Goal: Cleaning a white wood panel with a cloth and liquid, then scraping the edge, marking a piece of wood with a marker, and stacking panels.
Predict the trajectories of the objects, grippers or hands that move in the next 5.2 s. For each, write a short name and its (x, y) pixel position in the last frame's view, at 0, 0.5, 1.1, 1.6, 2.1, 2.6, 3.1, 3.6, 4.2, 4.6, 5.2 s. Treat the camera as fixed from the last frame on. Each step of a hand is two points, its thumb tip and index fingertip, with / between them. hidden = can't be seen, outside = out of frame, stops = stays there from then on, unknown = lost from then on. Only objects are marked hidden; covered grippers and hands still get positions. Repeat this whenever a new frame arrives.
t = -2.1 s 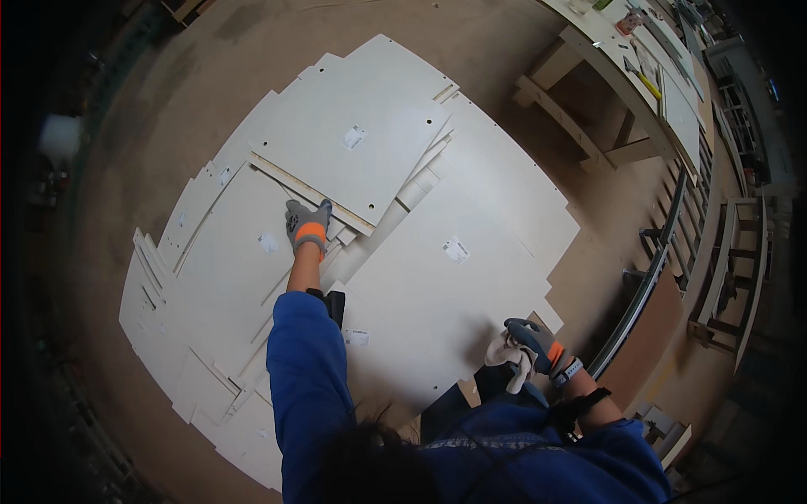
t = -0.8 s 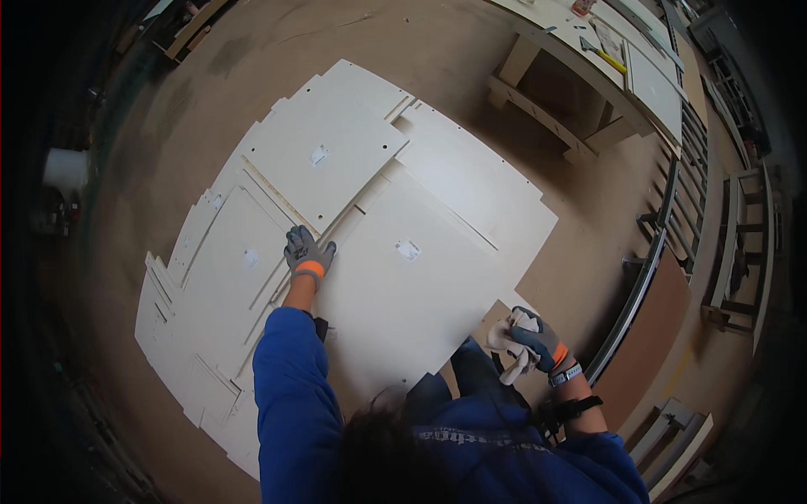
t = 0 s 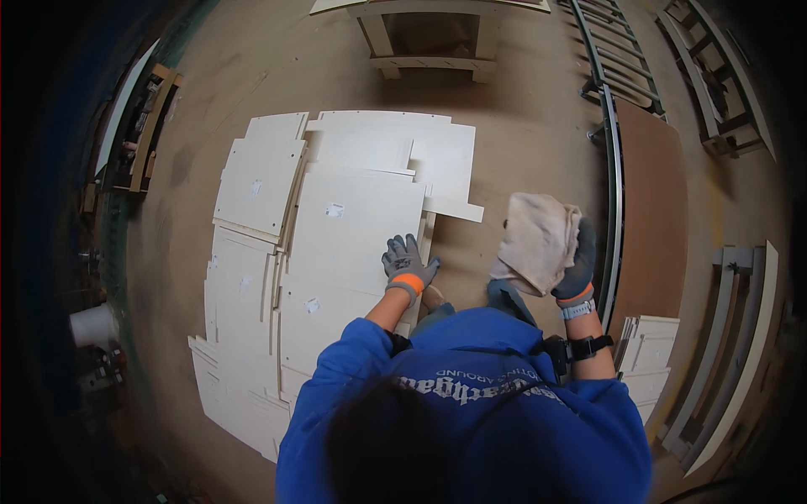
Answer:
pale beige cloth: (537, 242) (636, 190) (619, 85) (562, 12) outside outside outside outside outside outside (576, 13)
left hand: (432, 263)/(404, 241) (430, 271)/(403, 274) (479, 128)/(466, 139) (482, 16)/(456, 19) outside unknown
right hand: (587, 233)/(557, 212) (664, 184)/(637, 166) (645, 81)/(620, 69) (577, 5)/(555, 3) outside outside outside outside outside outside (592, 9)/(580, 12)

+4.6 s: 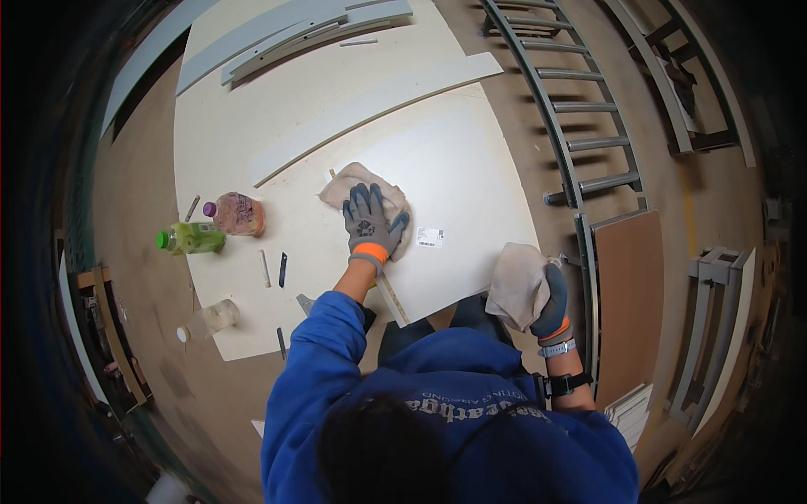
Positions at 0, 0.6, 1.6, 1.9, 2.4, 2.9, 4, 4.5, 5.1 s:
pale beige cloth: (518, 285) (594, 258) (543, 264) (524, 276) (512, 280) (532, 293) (588, 243) (517, 256) (403, 269)
crumpled brownish rag: (363, 198) (416, 190) (356, 275) (314, 275) (348, 323) (357, 188) (405, 260) (292, 256) (285, 256)
left hand: (400, 213)/(369, 184) (414, 207)/(399, 190) (368, 291)/(353, 279) (331, 290)/(312, 277) (357, 331)/(345, 320) (381, 216)/(370, 196) (410, 275)/(384, 262) (327, 264)/(291, 252) (378, 254)/(367, 238)
right hand: (556, 265)/(524, 254) (620, 240)/(598, 234) (571, 237)/(549, 233) (557, 250)/(538, 245) (547, 260)/(532, 255) (569, 278)/(550, 264) (623, 226)/(595, 215) (561, 231)/(518, 218) (451, 220)/(398, 231)

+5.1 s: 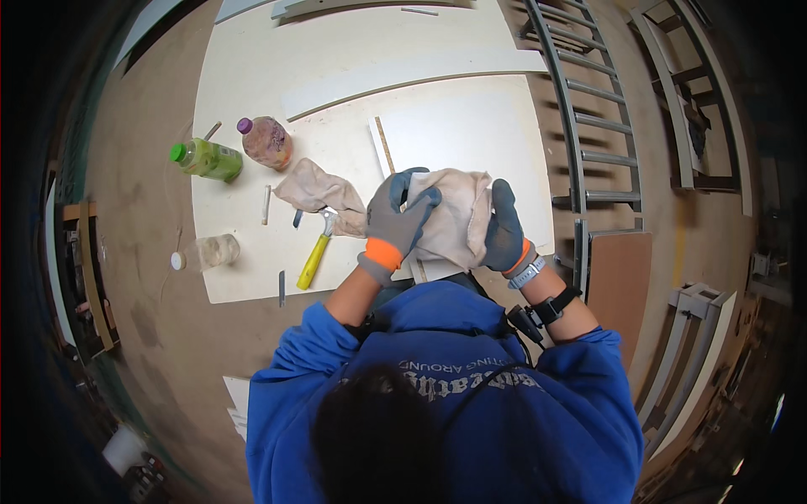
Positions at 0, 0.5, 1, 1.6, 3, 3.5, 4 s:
pale beige cloth: (451, 217) (444, 227) (397, 212) (467, 196) (495, 211) (488, 215) (462, 208)
clear plastic bottle with white cap: (208, 253) (208, 253) (208, 253) (211, 253) (446, 236) (417, 224) (391, 259)
left hand: (433, 195)/(422, 180) (422, 230)/(424, 201) (353, 197)/(353, 200) (218, 240)/(200, 256) (418, 264)/(401, 218) (397, 253)/(369, 214) (380, 289)/(345, 253)
right hand: (506, 180)/(451, 181) (446, 144)/(387, 176) (463, 187)/(406, 175) (486, 206)/(484, 171) (520, 230)/(501, 192) (525, 201)/(484, 189) (481, 234)/(477, 186)

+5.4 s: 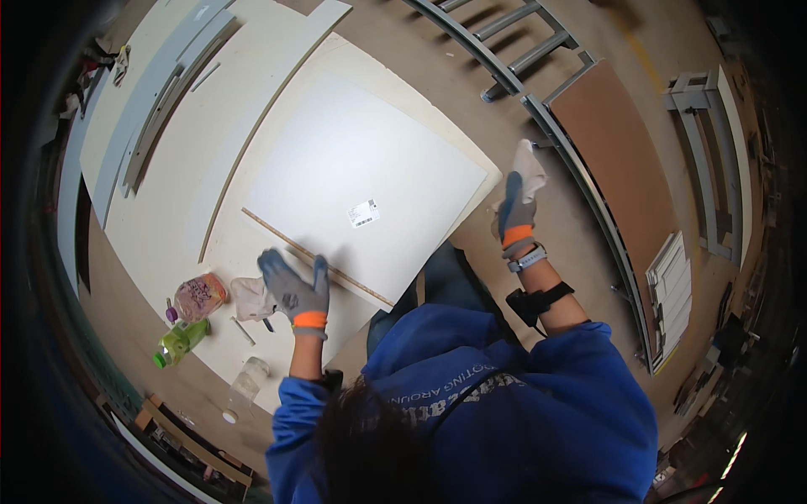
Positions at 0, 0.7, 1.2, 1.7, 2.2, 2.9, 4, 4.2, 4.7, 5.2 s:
pale beige cloth: (527, 170) (350, 103) (287, 141) (293, 144) (397, 118) (303, 118) (352, 271) (415, 252) (430, 227) (410, 159)
left hand: (318, 263)/(271, 256) (354, 217)/(309, 197) (361, 212)/(320, 197) (362, 208)/(321, 192) (356, 206)/(314, 190) (358, 252)/(325, 266) (405, 304)/(406, 289) (387, 306)/(391, 283) (376, 288)/(390, 283) (372, 298)/(392, 293)
right hand: (506, 173)/(512, 167) (335, 128)/(342, 93) (281, 178)/(270, 146) (291, 169)/(279, 139) (391, 140)/(387, 104) (304, 153)/(286, 138) (388, 290)/(358, 292) (454, 272)/(414, 269) (447, 262)/(417, 239) (419, 181)/(392, 160)

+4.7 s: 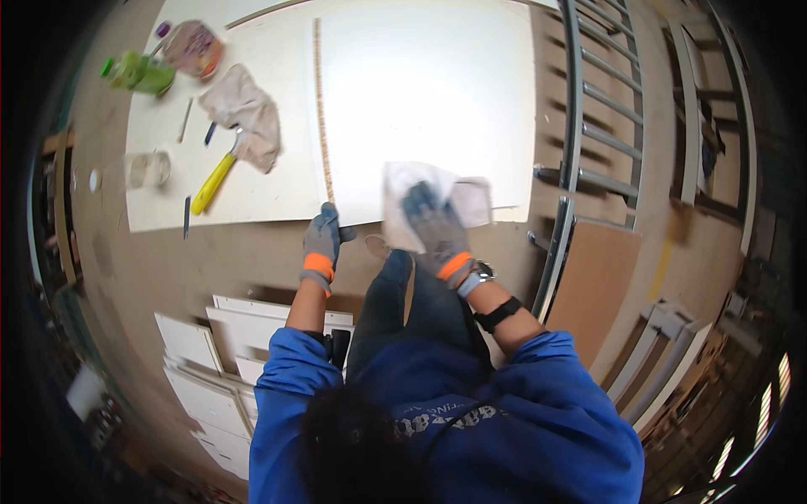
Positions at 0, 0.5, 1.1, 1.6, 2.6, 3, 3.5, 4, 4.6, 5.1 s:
pale beige cloth: (431, 202) (478, 135) (438, 60) (442, 36) (347, 61) (491, 94) (456, 204) (548, 202) (534, 201) (531, 242)
white grooved wood panel: (422, 116) (422, 116) (422, 116) (422, 116) (422, 116) (422, 116) (422, 116) (415, 117) (551, 62) (441, 131)
left hand: (328, 206)/(340, 215) (317, 209)/(334, 225) (322, 245)/(325, 256) (327, 244)/(328, 251) (340, 232)/(343, 247) (337, 236)/(339, 244) (327, 229)/(330, 240) (315, 219)/(326, 226) (422, 208)/(395, 176) (342, 261)/(348, 254)
right hand: (412, 244)/(411, 198) (465, 158)/(465, 121) (410, 74)/(395, 46) (382, 40)/(389, 14) (327, 75)/(330, 42) (466, 101)/(486, 72) (425, 228)/(427, 185) (537, 196)/(545, 188) (534, 179)/(525, 183) (554, 192)/(536, 185)

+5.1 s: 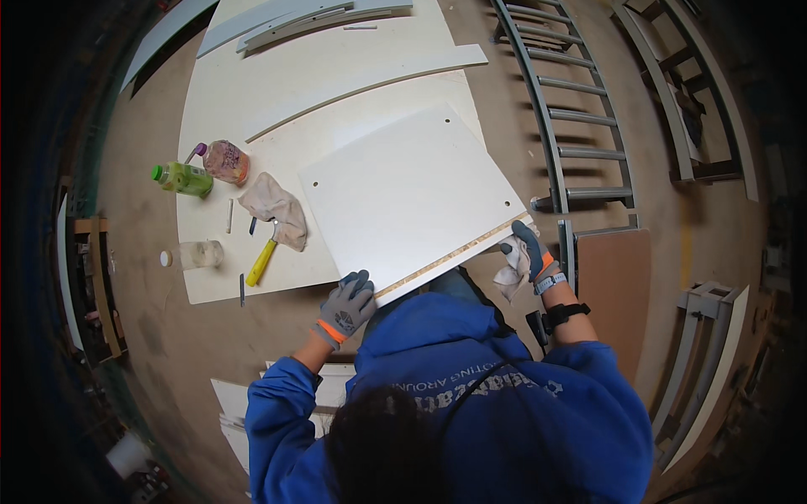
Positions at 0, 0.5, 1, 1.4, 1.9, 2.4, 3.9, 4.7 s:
pale beige cloth: (512, 265) (519, 270) (500, 272) (440, 292) (447, 312) (428, 316) (345, 294) (355, 293)
white grooved wood panel: (410, 202) (405, 198) (388, 200) stops
yellow-handled scraper: (266, 252) (266, 252) (270, 250) (251, 231) (241, 220) (242, 222) (322, 224) (367, 230)
left hand: (366, 307)/(369, 301) (369, 291)/(368, 285) (274, 267)/(257, 253) (250, 254)/(245, 244) (238, 234)/(238, 220) (242, 236)/(239, 239) (328, 246)/(324, 225) (354, 253)/(341, 234)
right hand: (518, 219)/(505, 218) (509, 272)/(505, 261) (487, 246)/(491, 254) (432, 281)/(428, 278) (445, 295)/(443, 283) (420, 293)/(421, 291) (317, 244)/(324, 230) (351, 229)/(352, 224)

